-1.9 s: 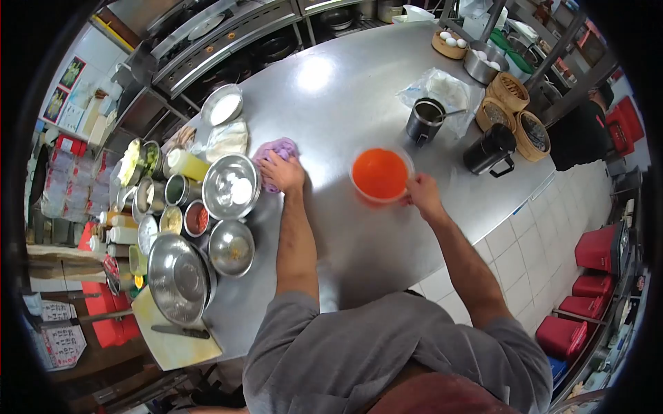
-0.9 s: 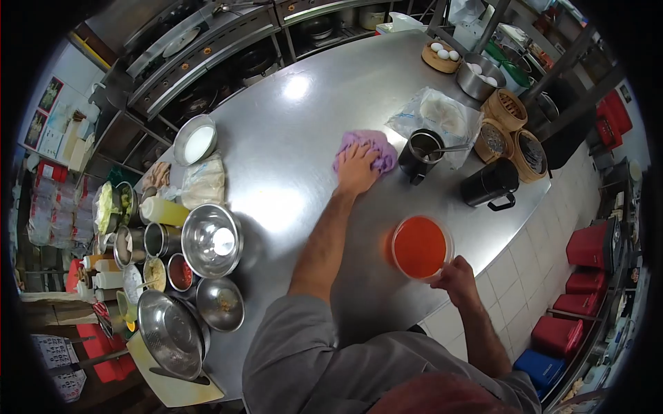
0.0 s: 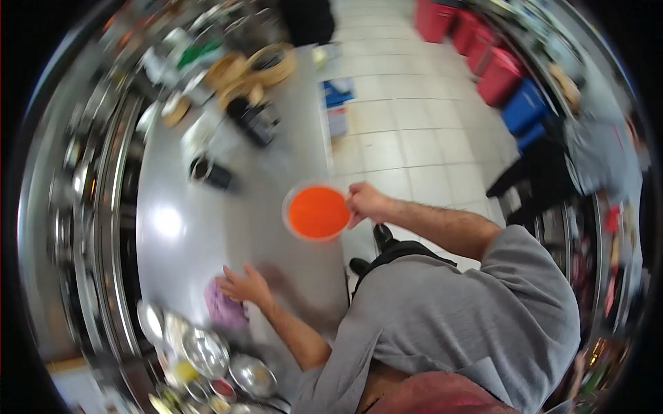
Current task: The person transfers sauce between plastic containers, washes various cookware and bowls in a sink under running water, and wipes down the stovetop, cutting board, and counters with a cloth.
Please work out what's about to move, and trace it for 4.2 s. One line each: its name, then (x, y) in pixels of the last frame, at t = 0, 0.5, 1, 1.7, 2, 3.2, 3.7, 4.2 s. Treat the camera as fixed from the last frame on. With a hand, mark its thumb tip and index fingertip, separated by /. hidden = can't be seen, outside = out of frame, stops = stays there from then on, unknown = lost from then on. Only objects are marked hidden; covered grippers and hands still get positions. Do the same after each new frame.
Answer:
clear plastic tub of red-orange sauce: (317, 212) (468, 217) (555, 265) (600, 273) (605, 269) stops
left hand: (245, 266)/(224, 269) (419, 214)/(408, 204) (439, 247)/(432, 245) (521, 190)/(515, 187) (502, 218)/(501, 215) (547, 238)/(545, 237) (523, 301)/(521, 299) (479, 370)/(479, 366)
right hand: (348, 206)/(343, 202) (488, 230)/(489, 230) (561, 281)/(563, 282) (602, 284)/(602, 283) (608, 279)/(607, 279) (441, 340)/(440, 336) (446, 352)/(443, 354) outside

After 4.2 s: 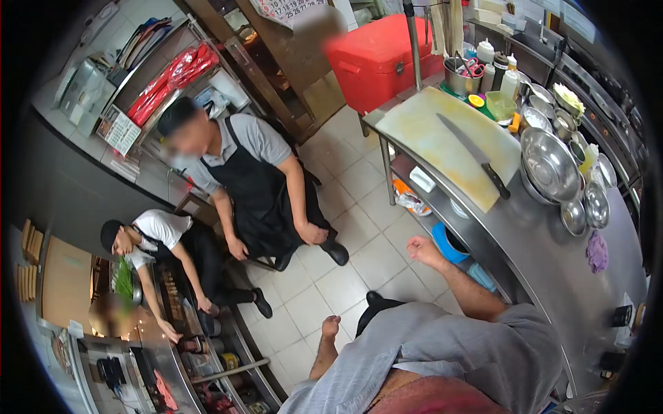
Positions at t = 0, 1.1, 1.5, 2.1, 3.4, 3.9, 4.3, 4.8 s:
left hand: (339, 316)/(337, 317) (314, 118)/(315, 121) (286, 154)/(288, 160) (292, 304)/(296, 304) (223, 411)/(227, 411) (181, 404)/outside (178, 398)/(177, 406) (172, 401)/(169, 406)
right hand: (408, 246)/(407, 244) (339, 68)/(339, 68) (269, 104)/(267, 108) (245, 267)/(244, 269) (170, 394)/(169, 389) (165, 395)/(167, 393) (158, 396)/(158, 393) (160, 397)/(160, 394)

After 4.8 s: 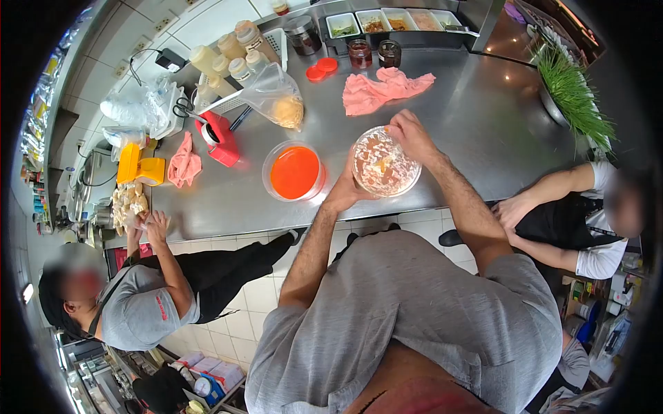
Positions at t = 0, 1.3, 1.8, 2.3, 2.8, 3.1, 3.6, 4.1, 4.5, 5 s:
clear plastic tub with yellow-orange sauce: (385, 165) (396, 169) (395, 162) (395, 163) (388, 158) (390, 159) (355, 154) (263, 156) (256, 164) (254, 161)
round clear plastic lid: (386, 161) (396, 166) (396, 160) (395, 159) (397, 155) (440, 125) (431, 144) stops
white plastic soup spoon: hidden hidden hidden hidden hidden (388, 161) (353, 146) (283, 140) (263, 137) (270, 129)
left hand: (380, 197)/(360, 146) (383, 196)/(364, 144) (376, 191)/(367, 158) (383, 195)/(374, 154) (376, 196)/(367, 152) (373, 153)/(366, 153) (326, 149)/(326, 137) (240, 165)/(231, 153) (238, 169)/(226, 156) (243, 170)/(225, 155)
right hand: (388, 130)/(395, 128) (370, 148)/(384, 132) (384, 133)/(397, 131) (387, 132)/(404, 127) (403, 146)/(410, 137) (448, 136)/(453, 131) (357, 155)/(349, 145) (301, 139)/(296, 133) (287, 156)/(273, 141) (296, 151)/(280, 137)

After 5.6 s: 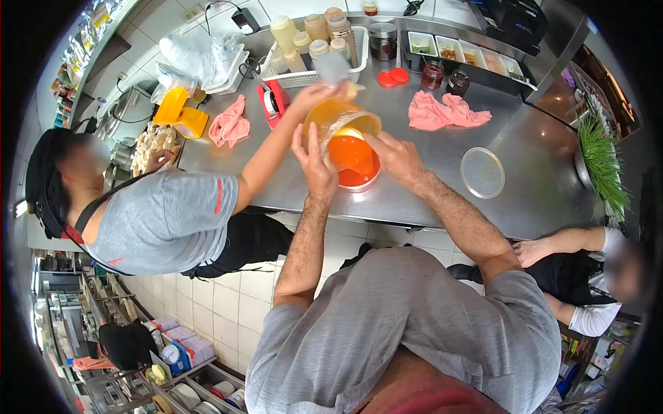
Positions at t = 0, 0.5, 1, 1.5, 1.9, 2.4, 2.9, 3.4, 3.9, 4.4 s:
clear plastic tub with yellow-orange sauce: (342, 132) (342, 128) (350, 124) (331, 128) (342, 132) (345, 124) (351, 126) (333, 123) (304, 126) (308, 126)
white plastic soup spoon: (351, 134) (353, 140) (354, 146) (355, 152) (348, 145) (344, 110) (355, 142) (365, 152) (367, 158) (368, 170)
left hand: (324, 147)/(317, 123) (322, 144)/(315, 122) (326, 145)/(328, 121) (311, 142)/(301, 122) (316, 138)/(305, 118) (320, 135)/(310, 116) (325, 145)/(325, 120) (315, 140)/(308, 118) (285, 143)/(283, 136) (285, 143)/(286, 137)
right hand: (379, 151)/(366, 134) (383, 137)/(374, 119) (384, 149)/(374, 133) (388, 167)/(376, 151) (378, 157)/(365, 144) (374, 129)/(363, 113) (383, 162)/(373, 147) (396, 172)/(384, 156) (383, 160)/(373, 154) (457, 199)/(461, 182)

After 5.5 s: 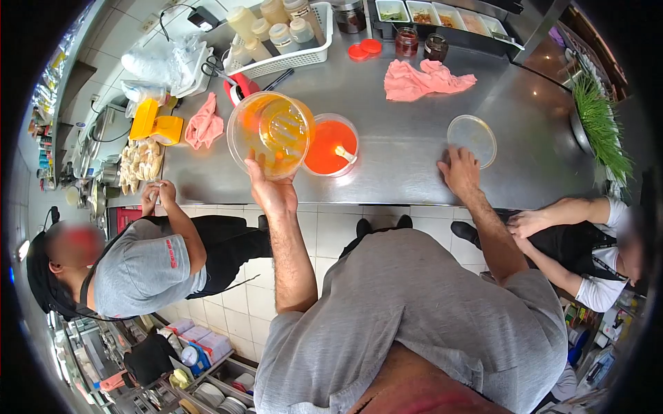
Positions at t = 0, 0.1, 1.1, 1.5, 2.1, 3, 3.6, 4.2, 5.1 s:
clear plastic tub with yellow-orange sauce: (271, 135) (272, 133) (293, 161) (275, 209) (280, 230) (285, 222) (334, 239) outside outside
round clear plastic lid: (471, 142) (466, 152) (280, 177) (269, 215) (276, 237) (281, 228) (338, 259) outside outside
left hand: (247, 160)/(254, 145) (249, 158)/(256, 145) (249, 177)/(272, 156) (242, 237)/(258, 213) (253, 260)/(267, 236) (256, 251)/(269, 229) (286, 240)/(312, 220) (424, 409)/(432, 404) outside
right hand: (443, 165)/(450, 150) (438, 180)/(445, 163) (324, 204)/(308, 207) (346, 182)/(337, 169) (354, 169)/(347, 162) (360, 170)/(350, 159) (434, 266)/(443, 253) outside outside

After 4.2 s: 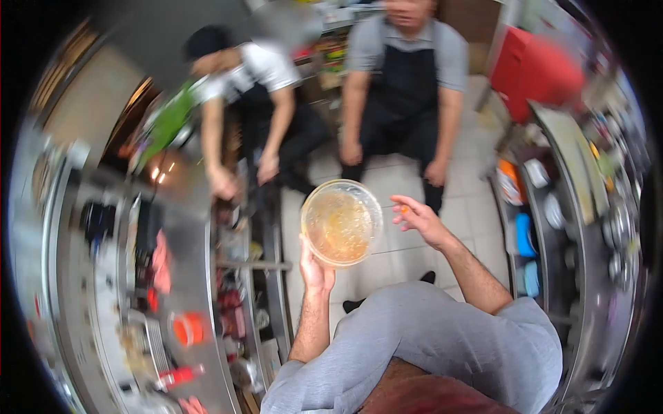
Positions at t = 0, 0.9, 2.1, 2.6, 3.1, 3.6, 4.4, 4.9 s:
clear plastic tub with yellow-orange sauce: (342, 224) (536, 115) (492, 13) (491, 13) (503, 17) (532, 27) (568, 55) (595, 85)
round clear plastic lid: (342, 221) (537, 115) (493, 14) (498, 13) (519, 18) (542, 30) (581, 66) (596, 90)
left hand: (302, 236)/(318, 221) (518, 100)/(522, 108) (485, 9)/(483, 11) (485, 6)/(487, 11) (498, 10)/(500, 15) (528, 20)/(530, 27) (567, 49)/(568, 55) (594, 79)/(594, 86)
right hand: (402, 210)/(393, 200) (552, 123)/(549, 121) (504, 15)/(501, 15) (508, 13)/(504, 17) (527, 21)/(523, 21) (547, 32)/(545, 32) (582, 64)/(583, 68) (598, 87)/(599, 91)

